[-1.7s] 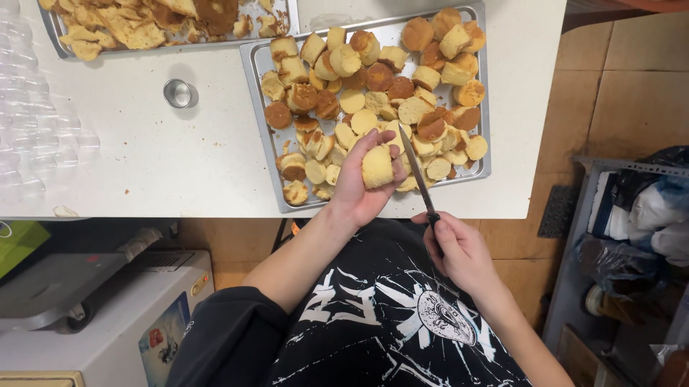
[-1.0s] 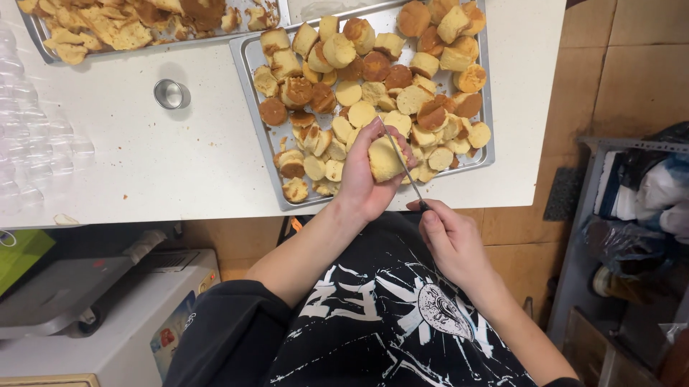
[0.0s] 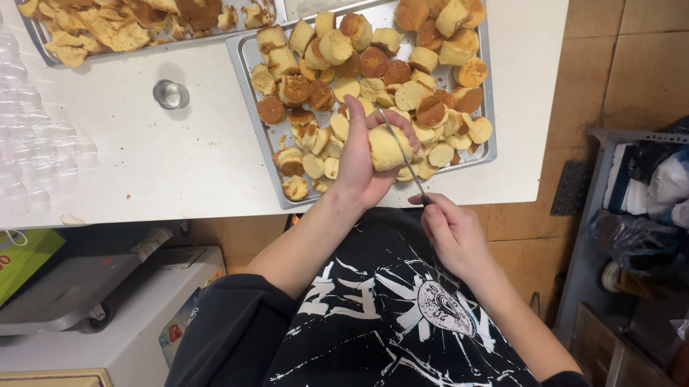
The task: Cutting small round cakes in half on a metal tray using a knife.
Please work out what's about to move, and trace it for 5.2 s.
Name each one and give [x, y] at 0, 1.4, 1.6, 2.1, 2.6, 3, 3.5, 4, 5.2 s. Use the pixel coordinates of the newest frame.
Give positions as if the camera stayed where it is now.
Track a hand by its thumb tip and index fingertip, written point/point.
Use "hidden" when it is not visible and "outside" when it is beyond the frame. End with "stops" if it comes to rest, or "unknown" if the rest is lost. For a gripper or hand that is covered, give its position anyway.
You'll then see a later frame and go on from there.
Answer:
black-handled knife: [417, 181] [429, 163] [433, 162] [405, 183] [407, 184] [407, 182] [405, 176] [402, 166] [433, 167]
small round sponge cake: [390, 147] [380, 149] [368, 160] [375, 150] [381, 150] [384, 149] [384, 146] [393, 143] [350, 139]
left hand: [347, 99]/[398, 126] [385, 147]/[383, 118] [383, 163]/[376, 116] [352, 109]/[372, 130] [358, 106]/[378, 133] [357, 99]/[389, 131] [344, 93]/[391, 127] [374, 103]/[399, 113] [377, 145]/[360, 134]
right hand: [427, 205]/[411, 203] [441, 180]/[419, 187] [446, 181]/[424, 188] [416, 203]/[401, 203] [415, 204]/[405, 198] [415, 202]/[403, 197] [413, 195]/[401, 191] [411, 178]/[399, 189] [446, 184]/[421, 193]

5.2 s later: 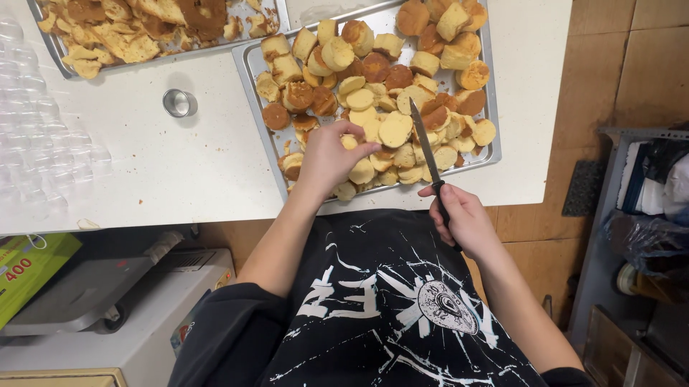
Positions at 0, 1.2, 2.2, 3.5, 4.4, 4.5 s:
black-handled knife: [433, 169] [396, 181] [388, 176] [441, 180] [466, 182] [466, 184]
small round sponge cake: [350, 143] [376, 153] [378, 161] [354, 115] hidden hidden
left hand: [377, 148]/[360, 137] [348, 112]/[376, 126] [335, 117]/[374, 118] [360, 122]/[362, 101] [414, 68]/[420, 49] [415, 62]/[427, 48]
right hand: [446, 186]/[422, 196] [409, 205]/[394, 207] [396, 190]/[387, 184] [452, 201]/[431, 205] [473, 206]/[450, 208] [472, 207]/[451, 208]

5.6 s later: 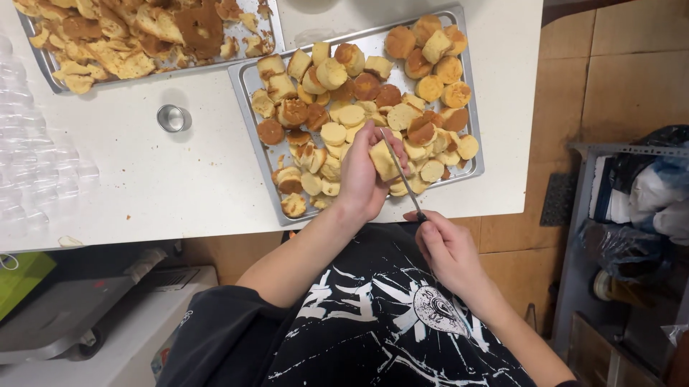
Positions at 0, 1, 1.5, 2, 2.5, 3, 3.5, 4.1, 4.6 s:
black-handled knife: [411, 195] [409, 184] [403, 172] [426, 177] [400, 194] [400, 192] [397, 189] [431, 185] [482, 188]
small round sponge cake: [386, 159] [394, 165] [397, 148] [364, 166] [378, 158] [378, 157] [383, 160] [360, 150] hidden
left hand: [369, 123]/[389, 140] [365, 118]/[404, 150] [406, 144]/[402, 120] [377, 174]/[375, 131] [359, 120]/[375, 144] [345, 118]/[379, 142] [350, 123]/[385, 137] [371, 164]/[368, 135] [423, 124]/[418, 91]
right hand: [424, 223]/[406, 220] [421, 207]/[407, 201] [415, 189]/[396, 199] [438, 195]/[415, 201] [413, 216]/[394, 216] [411, 213]/[397, 210] [404, 203]/[393, 205] [443, 204]/[423, 210] [490, 209]/[466, 210]

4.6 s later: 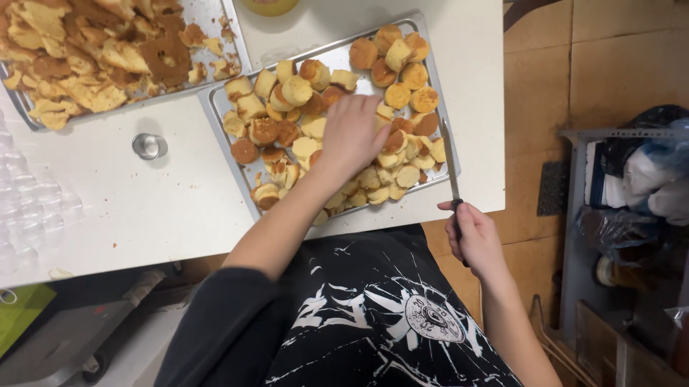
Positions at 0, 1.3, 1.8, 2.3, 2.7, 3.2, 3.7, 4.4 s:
black-handled knife: [453, 185] [439, 187] [408, 201] [395, 198] [391, 190] [398, 178] [403, 186] [375, 193]
small round sponge cake: [397, 96] [403, 168] [374, 173] [368, 173] [367, 171] [367, 166] [318, 170] [351, 167]
left hand: [387, 128]/[378, 96] [374, 150]/[402, 149] [337, 146]/[377, 159] [328, 143]/[375, 159] [326, 143]/[375, 154] [377, 162]/[367, 135] [335, 159]/[329, 154] [316, 140]/[352, 154]
right hand: [463, 205]/[441, 208] [457, 205]/[438, 209] [419, 221]/[405, 217] [405, 218]/[393, 215] [403, 209]/[391, 210] [413, 193]/[396, 203] [418, 202]/[400, 210] [391, 214]/[375, 215]

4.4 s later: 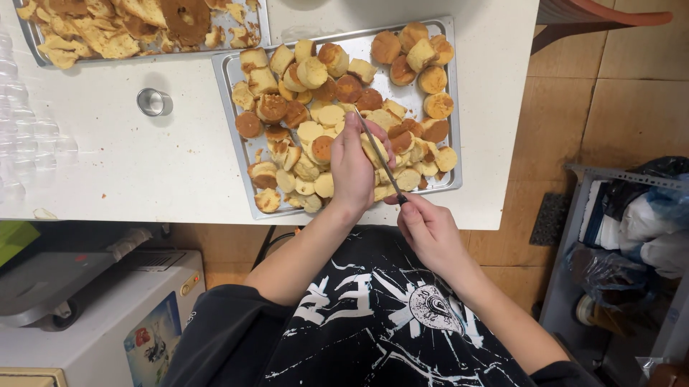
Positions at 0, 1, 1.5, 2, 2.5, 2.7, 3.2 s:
black-handled knife: [392, 181] [388, 177] [428, 180] [485, 185] [486, 191] [464, 190] [416, 179]
small round sponge cake: [374, 149] [381, 150] [361, 141] hidden hidden hidden hidden
small round sponge cake: [438, 105] [438, 105] [438, 105] [453, 107] [450, 105] [417, 130] [398, 148]
left hand: [345, 115]/[378, 137] [378, 131]/[378, 123] [369, 144]/[358, 128] [455, 116]/[446, 80] [453, 118]/[439, 94] [413, 121]/[425, 120] [370, 121]/[405, 125]
right hand: [405, 203]/[387, 203] [397, 192]/[382, 200] [439, 201]/[420, 206] [491, 204]/[467, 204] [494, 211]/[468, 211] [474, 211]/[447, 212] [426, 200]/[405, 198]

